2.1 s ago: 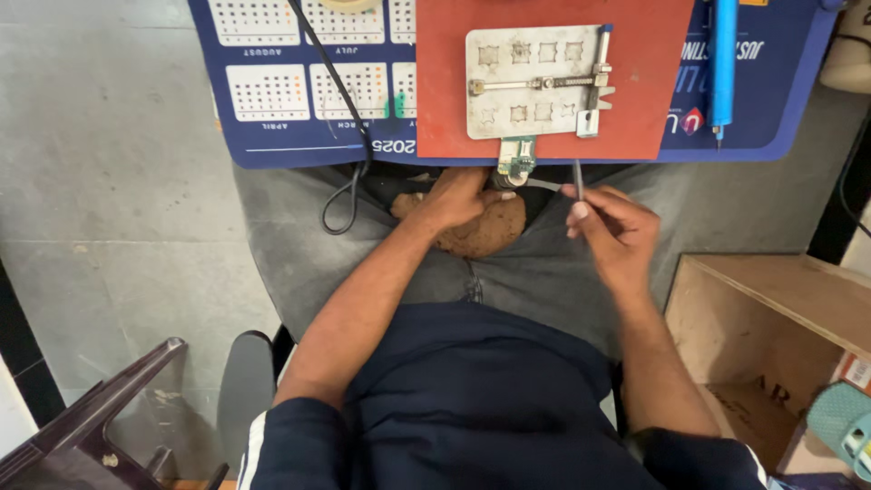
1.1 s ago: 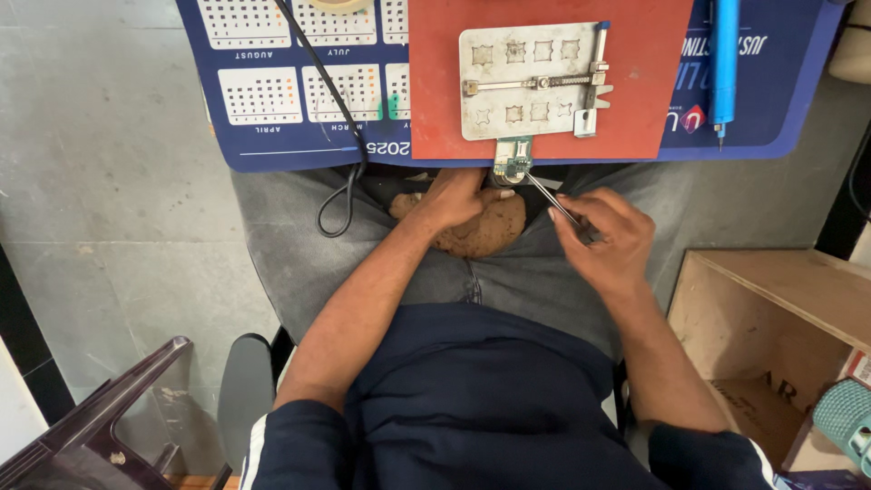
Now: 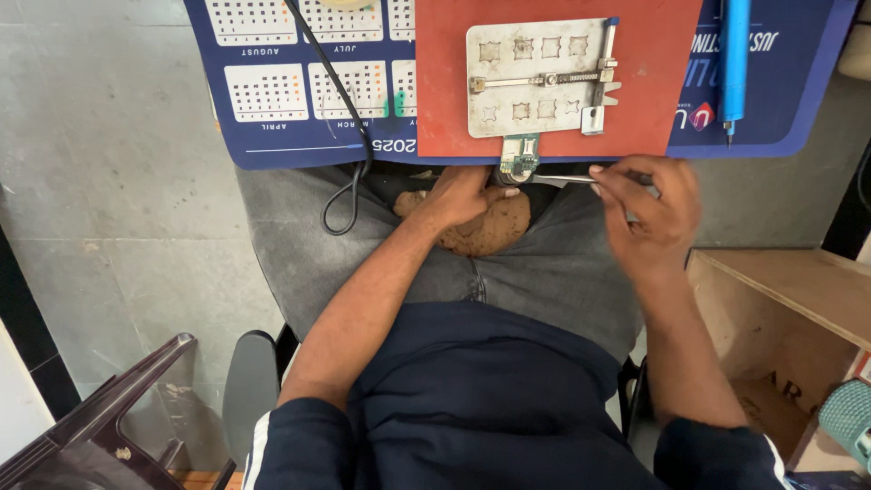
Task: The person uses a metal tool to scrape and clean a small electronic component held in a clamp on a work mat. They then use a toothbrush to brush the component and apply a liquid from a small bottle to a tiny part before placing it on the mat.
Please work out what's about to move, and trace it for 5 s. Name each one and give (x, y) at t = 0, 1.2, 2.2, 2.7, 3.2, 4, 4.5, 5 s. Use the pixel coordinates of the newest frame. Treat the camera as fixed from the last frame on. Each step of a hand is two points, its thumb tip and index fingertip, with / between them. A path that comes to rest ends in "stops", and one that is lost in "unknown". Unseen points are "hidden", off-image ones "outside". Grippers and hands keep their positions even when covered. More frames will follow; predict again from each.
metal tweezers: (585, 178) (583, 161) (583, 159) (584, 162) (586, 167) (586, 173) (591, 192) (544, 228)
right hand: (596, 182)/(596, 175) (593, 159)/(590, 162) (592, 154)/(585, 157) (599, 158)/(589, 161) (604, 168)/(596, 166) (595, 176)/(591, 166) (600, 197)/(608, 181) (534, 240)/(544, 228)

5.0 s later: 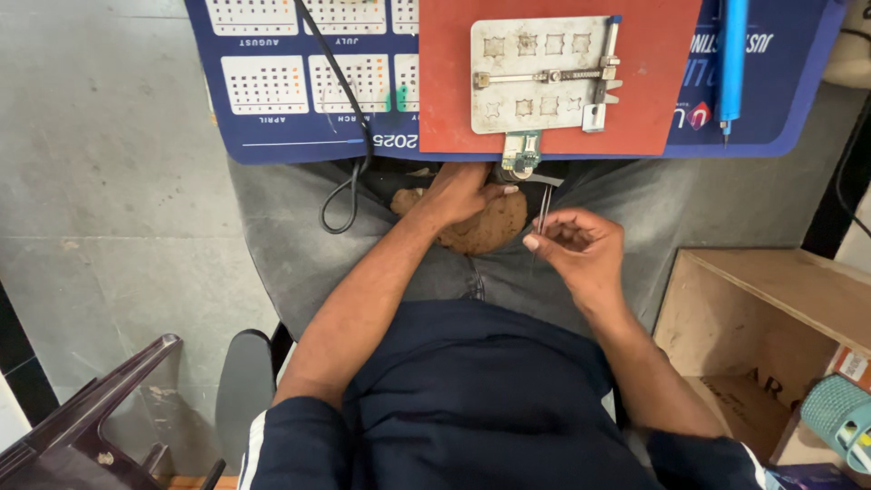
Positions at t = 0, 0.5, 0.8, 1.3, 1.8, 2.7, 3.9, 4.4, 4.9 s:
metal tweezers: (540, 226) (535, 229) (522, 225) (517, 227) (518, 228) (584, 205) (633, 172) (638, 180) (652, 183)
right hand: (530, 238)/(540, 226) (524, 232)/(539, 218) (508, 230)/(528, 216) (505, 229)/(521, 214) (508, 228)/(522, 214) (574, 202)/(592, 191) (634, 180)/(636, 163) (643, 187)/(627, 160) (650, 186)/(650, 152)

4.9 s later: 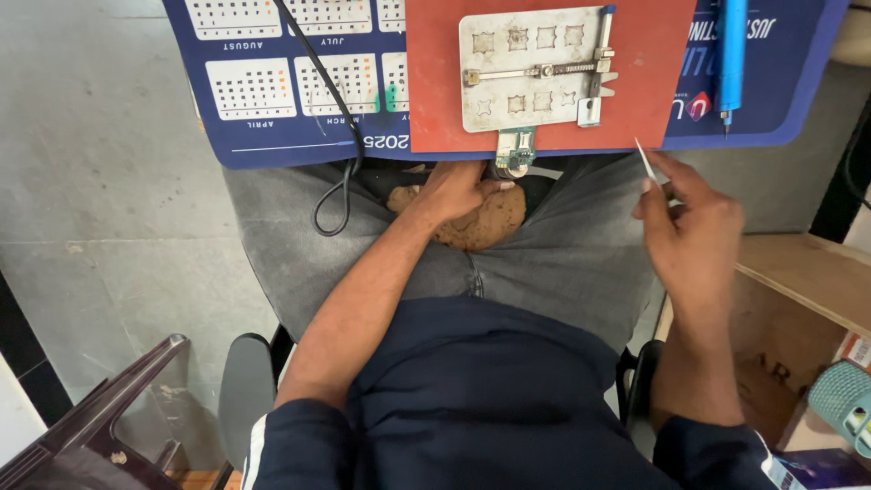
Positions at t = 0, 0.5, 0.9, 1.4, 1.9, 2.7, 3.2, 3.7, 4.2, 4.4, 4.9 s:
metal tweezers: (652, 174) (653, 177) (654, 179) (656, 181) (538, 215) (533, 233) (538, 227) (534, 227) stops
left hand: (509, 186)/(497, 152) (508, 186)/(497, 144) (509, 185)/(497, 142) (509, 185)/(497, 147) (507, 185)/(498, 134) (503, 183)/(497, 141) (508, 185)/(496, 142) (510, 184)/(496, 145) (509, 184)/(499, 142) (511, 184)/(500, 138) (510, 185)/(499, 146)
right hand: (649, 178)/(649, 143) (682, 143)/(664, 106) (702, 156)/(662, 107) (647, 198)/(648, 155) (540, 221)/(527, 203) (533, 239)/(528, 223) (536, 231)/(533, 216) (533, 231)/(532, 224) (528, 232)/(523, 222) stops

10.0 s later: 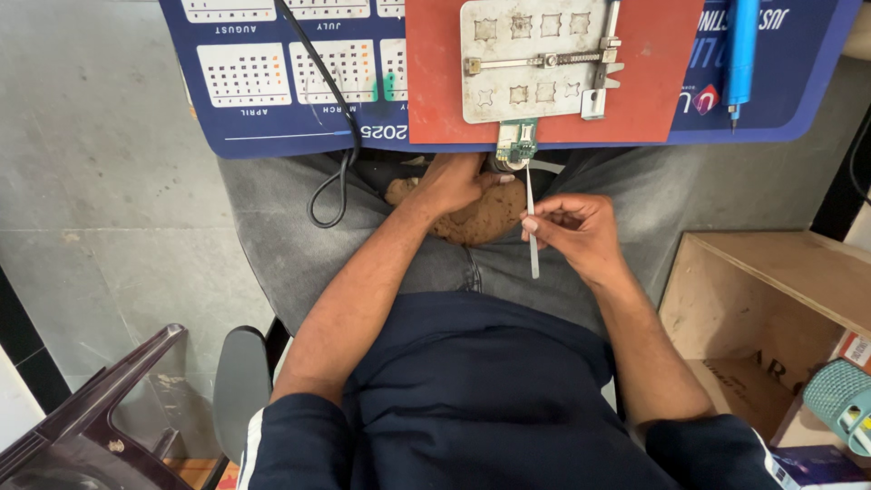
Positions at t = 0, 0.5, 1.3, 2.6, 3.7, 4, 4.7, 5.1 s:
metal tweezers: (531, 218) (545, 215) (573, 214) (582, 233) (633, 172) (637, 177) (533, 215) (527, 219)
tiny metal component: (525, 162) (545, 155) (544, 203) (542, 227) (616, 120) stops
right hand: (527, 219)/(526, 212) (543, 216)/(542, 211) (562, 209)/(574, 208) (573, 222)/(587, 231) (624, 180)/(638, 175) (626, 183)/(641, 183) (529, 217)/(532, 212) (523, 220)/(523, 215)

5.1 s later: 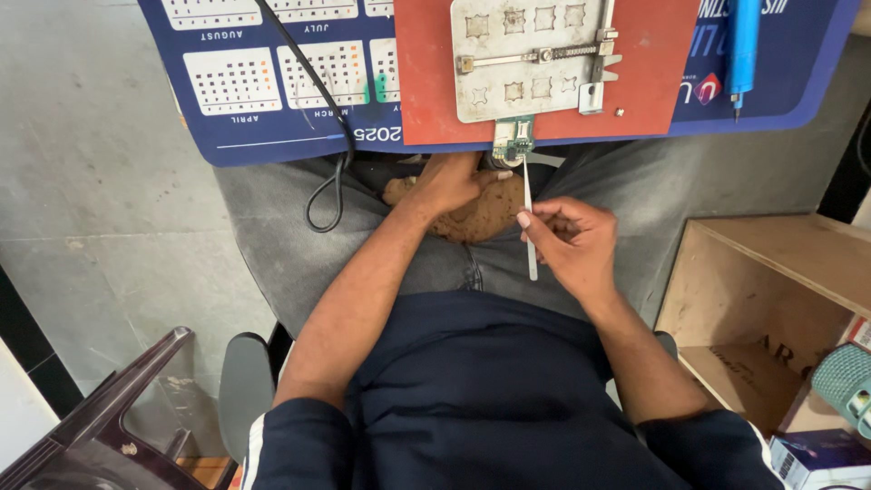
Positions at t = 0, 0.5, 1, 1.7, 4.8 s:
corded hot air gun: (495, 162) (497, 162) (495, 161) (495, 161) outside
left hand: (508, 176)/(497, 126) (506, 176)/(495, 129) (508, 177)/(496, 131) (506, 176)/(496, 127) outside
right hand: (524, 216)/(524, 211) (521, 216)/(523, 211) (519, 215)/(523, 209) (518, 213)/(526, 208) outside

